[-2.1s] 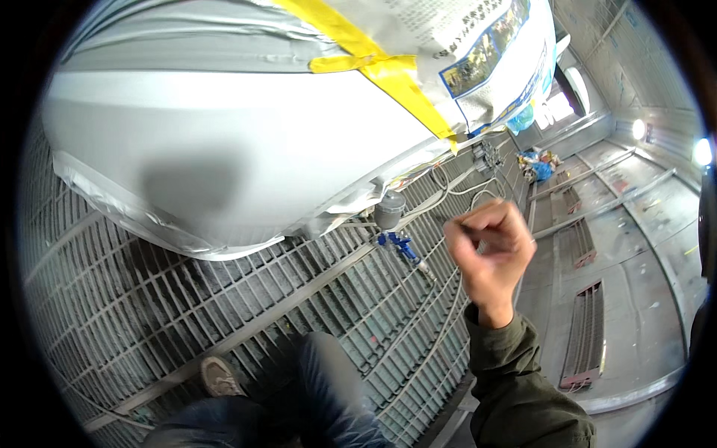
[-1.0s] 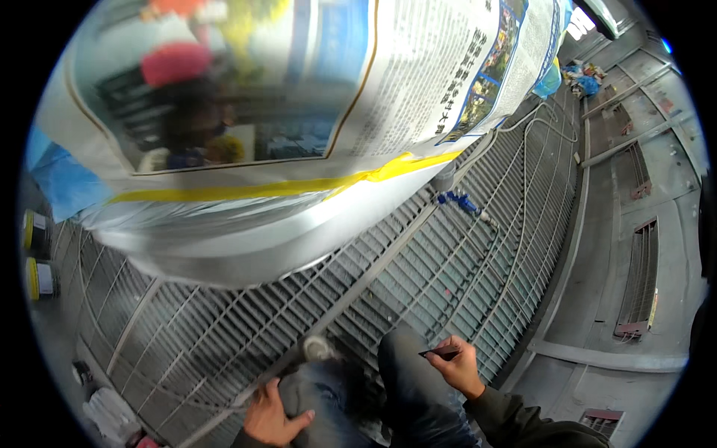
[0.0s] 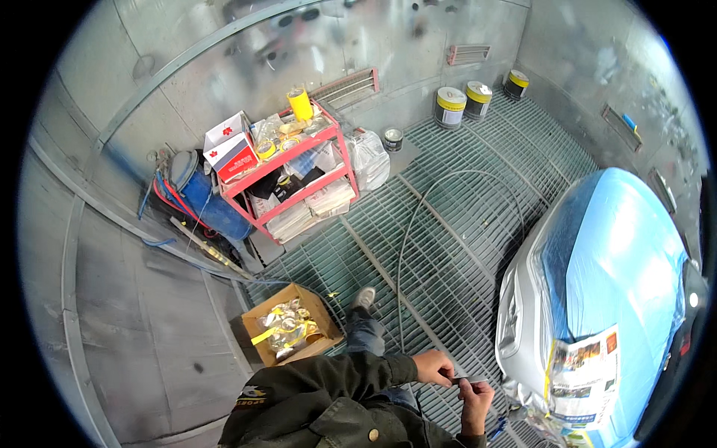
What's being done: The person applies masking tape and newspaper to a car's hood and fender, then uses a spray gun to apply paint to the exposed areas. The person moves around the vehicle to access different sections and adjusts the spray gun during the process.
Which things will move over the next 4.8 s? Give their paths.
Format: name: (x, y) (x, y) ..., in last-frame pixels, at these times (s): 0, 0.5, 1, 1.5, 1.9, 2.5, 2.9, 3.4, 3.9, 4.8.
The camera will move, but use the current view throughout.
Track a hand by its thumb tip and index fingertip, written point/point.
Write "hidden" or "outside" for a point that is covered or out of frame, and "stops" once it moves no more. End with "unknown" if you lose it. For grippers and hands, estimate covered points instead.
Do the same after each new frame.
small black scraper blade: (457, 381) (393, 210) hidden hidden hidden hidden hidden hidden hidden hidden
left hand: (447, 386)/(447, 380) (396, 209)/(393, 211) (333, 120)/(331, 119) (342, 138)/(337, 135) (365, 208)/(358, 209) (388, 277)/(379, 271) (426, 339)/(418, 329) (472, 370)/(468, 362) (473, 408)/(471, 400) (489, 424)/(487, 420)
right hand: (462, 380)/(461, 384) (414, 260)/(416, 262) (418, 263)/(422, 269) (424, 270)/(426, 277) (401, 308)/(400, 315) (335, 419)/(327, 422) (344, 430)/(335, 423) outside outside outside

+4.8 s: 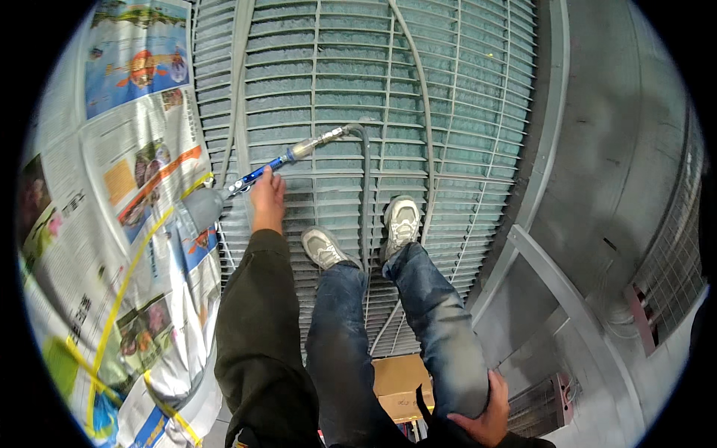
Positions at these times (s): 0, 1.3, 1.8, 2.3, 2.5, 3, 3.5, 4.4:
blue spray gun with grey cup: (247, 181) (462, 262) hidden hidden hidden hidden hidden hidden
grey air hose: (366, 202) outside outside hidden hidden hidden hidden outside
left hand: (267, 170)/(269, 173) (555, 430)/(539, 417) outside outside unknown
right hand: (451, 414)/(491, 371) (501, 403)/(516, 381) unknown

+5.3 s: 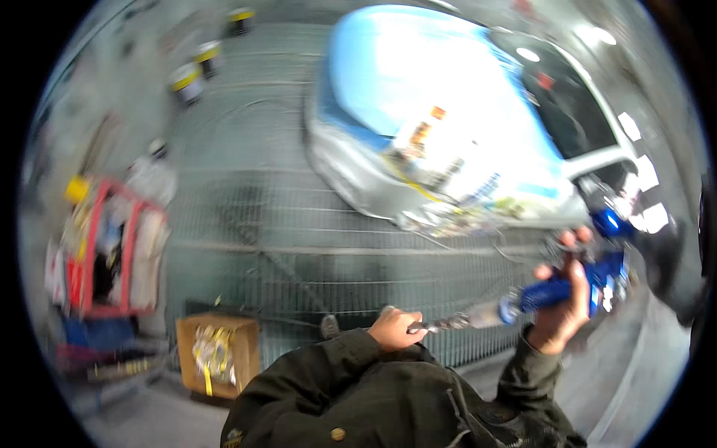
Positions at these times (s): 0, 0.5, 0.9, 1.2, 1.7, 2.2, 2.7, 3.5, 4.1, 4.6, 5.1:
blue spray gun with grey cup: (603, 269) (475, 175) (269, 82) (203, 86) (144, 98) (133, 135) (138, 175) (138, 179) (132, 166) stops
grey air hose: (417, 327) (334, 329) (337, 280) (301, 267) (263, 200) (248, 183) (230, 182) (227, 169) stops
yellow masking tape roll: hidden (88, 225) (88, 225) (88, 225) (88, 225) (88, 225) (88, 225) (88, 225) (88, 225) (88, 225) (84, 205)
left hand: (422, 331)/(413, 328) (298, 350)/(289, 357) (288, 352)/(288, 355) (258, 299)/(256, 303) (218, 229)/(217, 239) (208, 202)/(203, 209) (259, 138)/(263, 146) (229, 136)/(233, 140) (215, 127)/(221, 131) (196, 116)/(200, 123) (206, 110)/(209, 114)
right hand: (579, 263)/(595, 230) (430, 205)/(445, 151) (254, 113)/(254, 87) (204, 100)/(204, 96) (150, 102)/(152, 103) (139, 137)/(141, 135) (143, 176)/(141, 175) (142, 177)/(140, 175) (114, 153)/(114, 155) (95, 225)/(93, 233) (82, 203)/(81, 212)

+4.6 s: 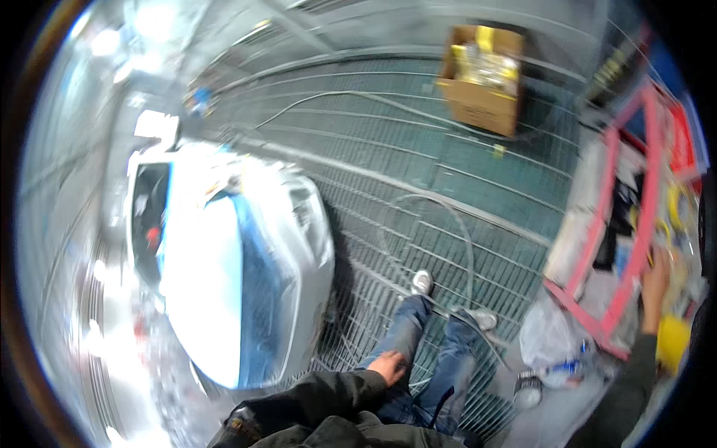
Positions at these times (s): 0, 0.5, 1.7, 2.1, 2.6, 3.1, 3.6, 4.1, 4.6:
yellow masking tape roll: (658, 246) (660, 291) (284, 280) (291, 242) (278, 201) (270, 209) (257, 210) (250, 179) (250, 176)
strip of yellow masking tape: hidden hidden hidden hidden hidden hidden (240, 218) (216, 213) (218, 210)
left hand: (403, 370)/(403, 359) (386, 370)/(387, 363) (284, 290)/(279, 273) (287, 249)/(290, 238) (271, 210)/(275, 205) (261, 213)/(261, 212) (235, 225)/(234, 225) (202, 234)/(199, 238) (205, 233)/(203, 239)
right hand: (649, 261)/(654, 246) (662, 287)/(668, 273) (284, 283)/(288, 277) (304, 230)/(306, 232) (271, 210)/(277, 207) (265, 216)/(269, 213) (249, 211)/(250, 205) (237, 182)/(241, 182) (237, 179)/(241, 179)

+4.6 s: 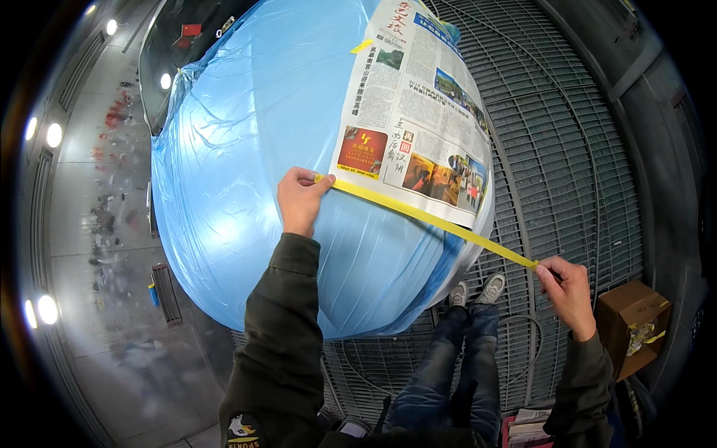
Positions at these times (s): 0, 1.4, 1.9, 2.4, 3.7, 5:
yellow masking tape roll: (547, 273) (506, 266) (513, 294) (507, 283) (495, 266) (472, 249)
strip of yellow masking tape: (431, 220) (426, 200) (434, 202) (427, 206) (418, 207) (431, 207)
left hand: (330, 177)/(316, 179) (318, 145)/(306, 150) (317, 147)/(304, 150) (315, 147)/(302, 150) (348, 192)/(347, 179) (431, 275)/(447, 248)
right hand: (541, 270)/(541, 272) (499, 261)/(499, 266) (499, 296)/(498, 294) (498, 281)/(498, 285) (488, 260)/(489, 266) (471, 247)/(470, 252)

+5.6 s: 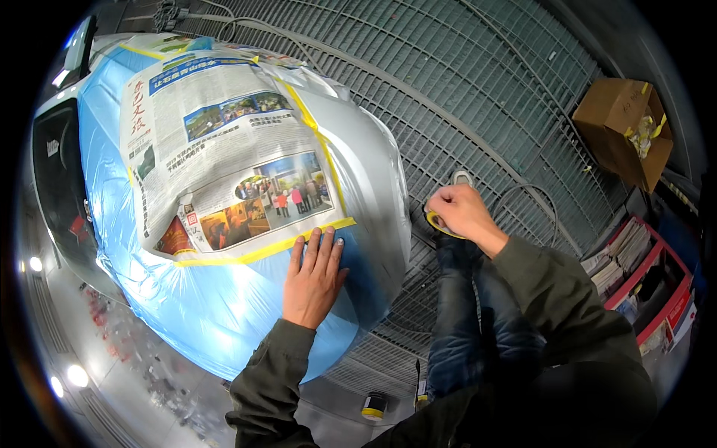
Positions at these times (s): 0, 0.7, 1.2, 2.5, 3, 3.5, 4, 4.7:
yellow masking tape roll: (444, 224) (458, 239) (469, 245) (590, 191) (587, 26) outside (223, 26) (196, 36)
strip of yellow masking tape: (267, 251) (267, 251) (250, 257) (240, 257) (240, 257) hidden hidden hidden
left hand: (343, 272)/(337, 242) (356, 263)/(354, 233) (329, 279)/(320, 244) (222, 250)/(209, 248) (191, 200)/(195, 206) (276, 41)/(281, 51) (223, 39)/(225, 51) (168, 68)/(172, 71)
right hand: (431, 204)/(433, 211) (454, 229)/(452, 234) (464, 229)/(461, 236) (588, 157)/(579, 167) (578, 5)/(561, 3) outside (215, 15)/(205, 20) (183, 33)/(186, 43)

